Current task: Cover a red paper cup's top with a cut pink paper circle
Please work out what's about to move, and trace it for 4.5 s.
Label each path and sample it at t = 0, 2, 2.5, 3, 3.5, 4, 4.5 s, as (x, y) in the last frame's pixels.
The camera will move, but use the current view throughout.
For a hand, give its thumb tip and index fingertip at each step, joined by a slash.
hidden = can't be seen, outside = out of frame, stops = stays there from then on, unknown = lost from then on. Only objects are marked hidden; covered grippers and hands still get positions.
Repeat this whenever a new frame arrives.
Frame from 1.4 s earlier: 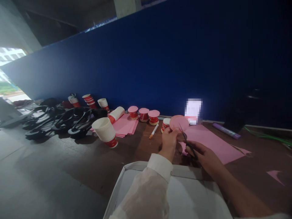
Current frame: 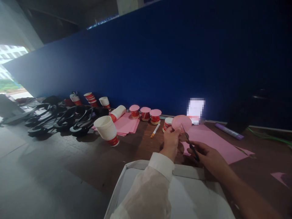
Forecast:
pink paper circle: (182, 124) (189, 144) (190, 144) (190, 144) (189, 144) (192, 142) (197, 143)
black scissors: (190, 145) (213, 142) stops
white glue pen: hidden (183, 122) (183, 122) (183, 122) (181, 123) (195, 132) (217, 146)
left hand: (182, 127)/(180, 129) (187, 150)/(186, 145) (185, 151)/(186, 147) (186, 149)/(185, 144) (186, 149)/(185, 146) (188, 142)/(188, 139) (190, 143)/(190, 140)
right hand: (187, 148)/(185, 141) (232, 131)/(235, 131) unknown

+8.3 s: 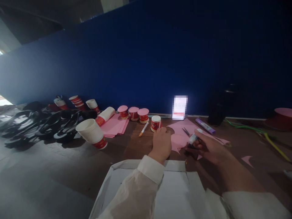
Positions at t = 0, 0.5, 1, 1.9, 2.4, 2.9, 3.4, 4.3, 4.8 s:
white glue pen: (195, 136) (193, 136) (188, 137) (188, 137) (185, 139) (185, 141) (193, 139) (186, 143) (207, 136)
left hand: (169, 137)/(169, 136) (174, 144)/(174, 145) (182, 146)/(178, 143) (177, 140)/(177, 142) (176, 140)/(178, 143) stops
right hand: (192, 129)/(196, 137) (190, 129)/(193, 137) (186, 131)/(188, 140) (183, 136)/(184, 140) (180, 140)/(181, 142) (180, 142)/(183, 147) (188, 135)/(191, 143) (181, 145)/(185, 151) (204, 128)/(206, 141)

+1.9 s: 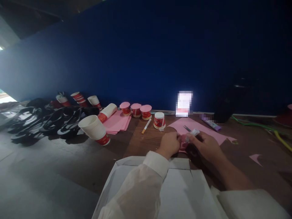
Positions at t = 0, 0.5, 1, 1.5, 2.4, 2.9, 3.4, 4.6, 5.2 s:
pink paper circle: (184, 142) (183, 143) (182, 142) (184, 140) (182, 140) (184, 140) (184, 139) (193, 127) (186, 130)
white glue pen: (192, 134) (189, 136) (189, 138) (198, 136) (190, 140) (213, 133) (206, 135) hidden hidden
left hand: (180, 137)/(181, 139) (180, 137)/(182, 141) (179, 138)/(181, 141) (181, 138)/(182, 140) (180, 138)/(182, 140) (180, 138)/(182, 141) (180, 139)/(182, 141) (174, 129)/(174, 130) (180, 127)/(178, 131)
right hand: (188, 133)/(188, 137) (184, 137)/(184, 139) (183, 139)/(186, 144) (193, 132)/(195, 141) (184, 142)/(189, 148) (210, 125)/(211, 139) (208, 130)/(210, 135) (192, 130)/(200, 135) (186, 132)/(194, 139)

